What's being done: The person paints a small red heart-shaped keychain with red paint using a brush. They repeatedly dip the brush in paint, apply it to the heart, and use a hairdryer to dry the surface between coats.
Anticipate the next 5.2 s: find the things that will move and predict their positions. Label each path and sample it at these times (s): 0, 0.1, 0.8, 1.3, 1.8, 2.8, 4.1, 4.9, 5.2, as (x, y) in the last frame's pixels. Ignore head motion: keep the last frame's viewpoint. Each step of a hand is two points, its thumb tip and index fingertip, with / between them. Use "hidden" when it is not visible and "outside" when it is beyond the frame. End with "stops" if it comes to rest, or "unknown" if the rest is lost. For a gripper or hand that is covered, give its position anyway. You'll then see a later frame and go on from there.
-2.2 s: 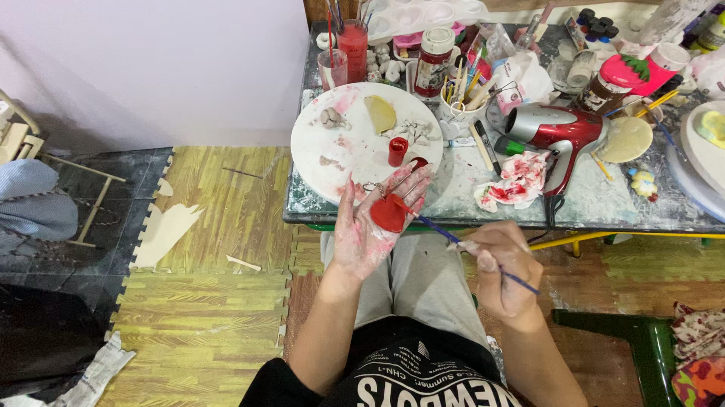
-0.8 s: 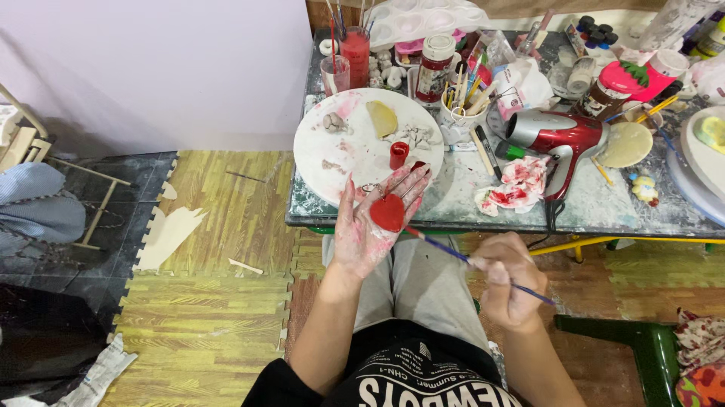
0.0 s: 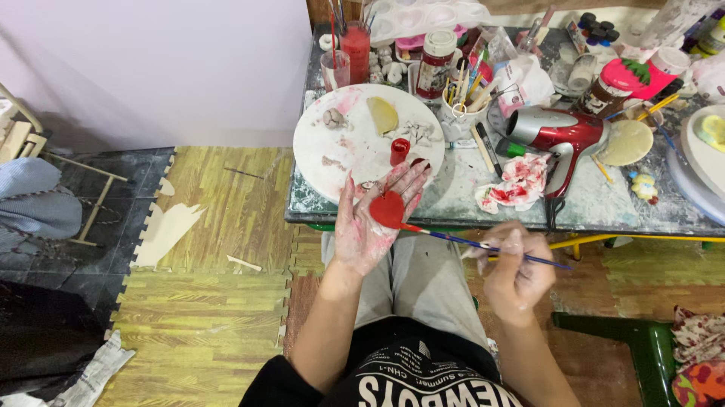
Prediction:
blue-handled paintbrush: (480, 245) (480, 248) (491, 232) (487, 219) (485, 211) (483, 268) (481, 262) (459, 261) (469, 249)
right hand: (512, 240)/(502, 245) (505, 244)/(497, 247) (540, 213)/(526, 226) (511, 201)/(506, 211) (509, 195)/(504, 207) (503, 268)/(489, 267) (490, 261)/(491, 252) (472, 259)/(476, 260) (481, 254)/(482, 247)

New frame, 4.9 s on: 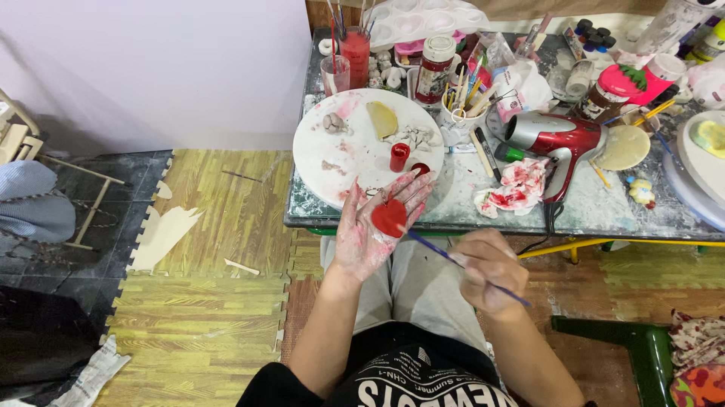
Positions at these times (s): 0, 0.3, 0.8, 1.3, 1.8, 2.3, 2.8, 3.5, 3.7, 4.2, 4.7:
red heart-shaped keychain: (389, 218) (389, 221) (388, 218) (366, 213) (368, 202) (371, 198) (370, 202) (379, 209) stops
blue-handled paintbrush: (460, 263) (470, 252) (469, 248) (499, 204) (459, 152) (457, 153) (488, 173) (449, 245) (453, 244) (460, 250) (440, 252)
left hand: (354, 182)/(413, 175) (353, 183)/(412, 175) (352, 182)/(410, 174) (330, 184)/(381, 170) (337, 178)/(378, 163) (341, 172)/(379, 160) (338, 173)/(384, 160) (350, 175)/(402, 163) stops
right hand: (473, 262)/(476, 263) (481, 257)/(482, 250) (484, 256)/(481, 250) (542, 203)/(529, 209) (474, 141)/(470, 155) (464, 136)/(461, 152) (532, 159)/(512, 170) (459, 254)/(461, 246) (462, 253)/(464, 248) (473, 261)/(474, 248) (453, 260)/(456, 253)

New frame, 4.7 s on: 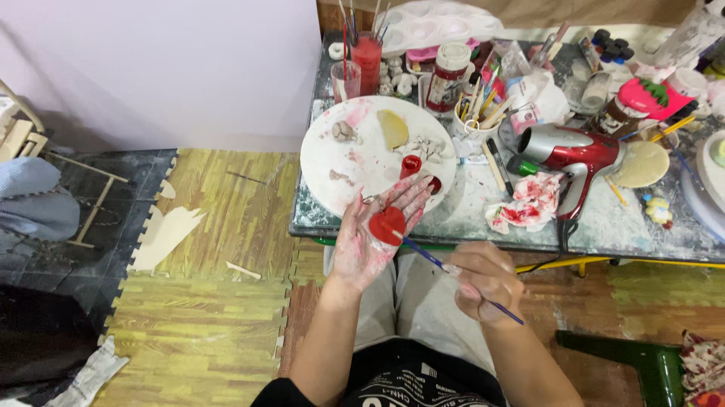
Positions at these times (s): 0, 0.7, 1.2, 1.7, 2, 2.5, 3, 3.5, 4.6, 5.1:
red heart-shaped keychain: (387, 226) (387, 225) (389, 226) (390, 226) (388, 227) (360, 224) (356, 212) (340, 199) (340, 190) (359, 197)
blue-handled paintbrush: (451, 271) (463, 269) (472, 273) (474, 270) (477, 276) (549, 206) (537, 190) (478, 175) (370, 57) (354, 68)
left hand: (357, 190)/(410, 178) (358, 190)/(410, 179) (360, 190)/(411, 178) (361, 191)/(412, 180) (361, 190)/(411, 178) (331, 195)/(374, 178) (330, 182)/(369, 168) (314, 174)/(350, 159) (313, 166)/(350, 154) (337, 170)/(371, 158)
right hand: (464, 282)/(467, 273) (476, 278)/(478, 268) (484, 273)/(481, 262) (489, 280)/(490, 270) (497, 283)/(493, 271) (576, 233)/(561, 219) (554, 216)/(534, 203) (486, 197)/(487, 181) (362, 47)/(377, 43) (440, 169)/(451, 133)

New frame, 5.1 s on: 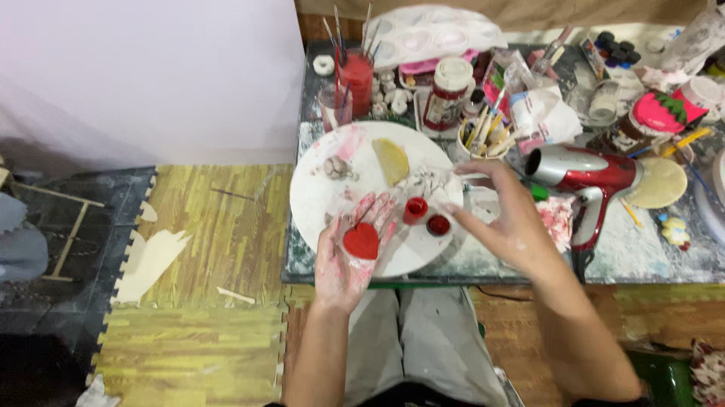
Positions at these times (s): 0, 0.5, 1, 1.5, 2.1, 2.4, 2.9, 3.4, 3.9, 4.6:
red heart-shaped keychain: (361, 242) (372, 248) (378, 250) (387, 245) (393, 237) (396, 235) stops
black paint bottle cap: (438, 225) (438, 225) (452, 208) (442, 197) (424, 199) stops
left hand: (336, 215)/(372, 195) (349, 219)/(385, 203) (358, 222)/(391, 208) (373, 214)/(398, 206) (375, 207)/(405, 202) (379, 206)/(411, 200) (380, 203)/(407, 202) stops
right hand: (453, 211)/(465, 170) (444, 236)/(469, 206) (452, 225)/(464, 175) (449, 211)/(439, 167) (435, 214)/(413, 187) (436, 214)/(420, 207) (419, 208)/(440, 189) (428, 214)/(425, 188) (421, 213)/(419, 180) (427, 218)/(427, 193)

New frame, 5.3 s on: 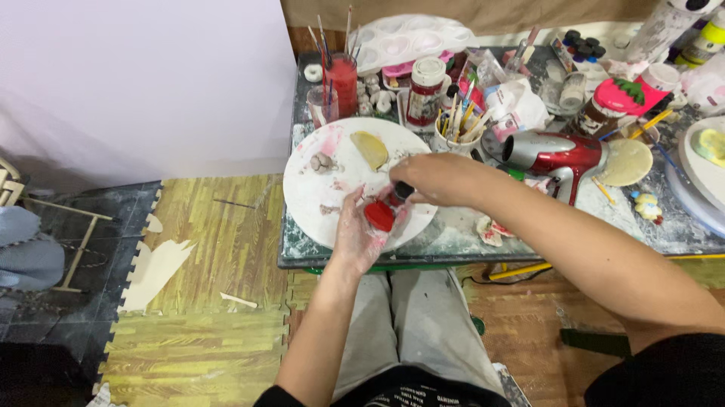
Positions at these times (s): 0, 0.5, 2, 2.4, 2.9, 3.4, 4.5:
red heart-shaped keychain: (378, 216) (364, 211) (406, 230) (406, 230) (399, 234) (391, 241) hidden
small red paint bottle: (395, 198) (429, 166) (456, 201) stops
black paint bottle cap: (402, 189) (445, 154) (461, 193) stops
red and silver hairdryer: (556, 153) (556, 153) (550, 152) (544, 150) (598, 170) (484, 203) (457, 207)
left hand: (358, 189)/(392, 190) (335, 184)/(376, 171) (385, 198)/(424, 185) (385, 197)/(422, 182) (369, 204)/(410, 185) (364, 209)/(407, 188) (363, 209)/(405, 190)
right hand: (408, 207)/(400, 184) (441, 168)/(445, 151) (538, 199)/(572, 186) (541, 183)/(545, 185) (564, 234)/(596, 215) (522, 245)/(552, 224) (511, 248)/(533, 207)

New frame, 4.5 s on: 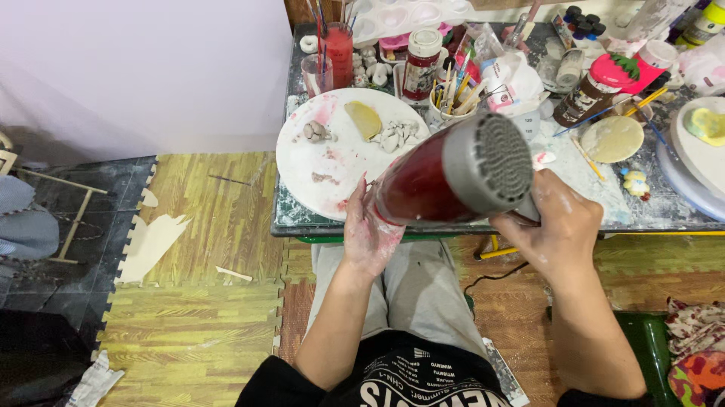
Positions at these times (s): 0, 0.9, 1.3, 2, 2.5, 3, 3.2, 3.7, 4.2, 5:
red heart-shaped keychain: hidden (390, 210) (391, 200) (403, 205) (411, 216) (408, 215) (409, 220) (427, 212) (422, 218) (411, 209)
red and silver hairdryer: (453, 173) (466, 164) (610, 97) (551, 129) (560, 127) stops
left hand: (360, 176)/(403, 159) (366, 175)/(404, 157) (363, 171)/(402, 151) (378, 170)/(421, 154) (380, 182)/(420, 160) (374, 185)/(415, 161) (378, 184)/(420, 167) (392, 203)/(417, 201) (403, 209)/(420, 205) (411, 222)/(400, 191)
right hand: (505, 216)/(529, 173) (499, 204)/(531, 176) (573, 175)/(605, 157) (543, 165)/(579, 149) (411, 248)/(442, 193) (403, 241)/(432, 193) (403, 240)/(433, 198) (416, 230)/(468, 186) (413, 238)/(457, 181) (420, 245)/(456, 189)

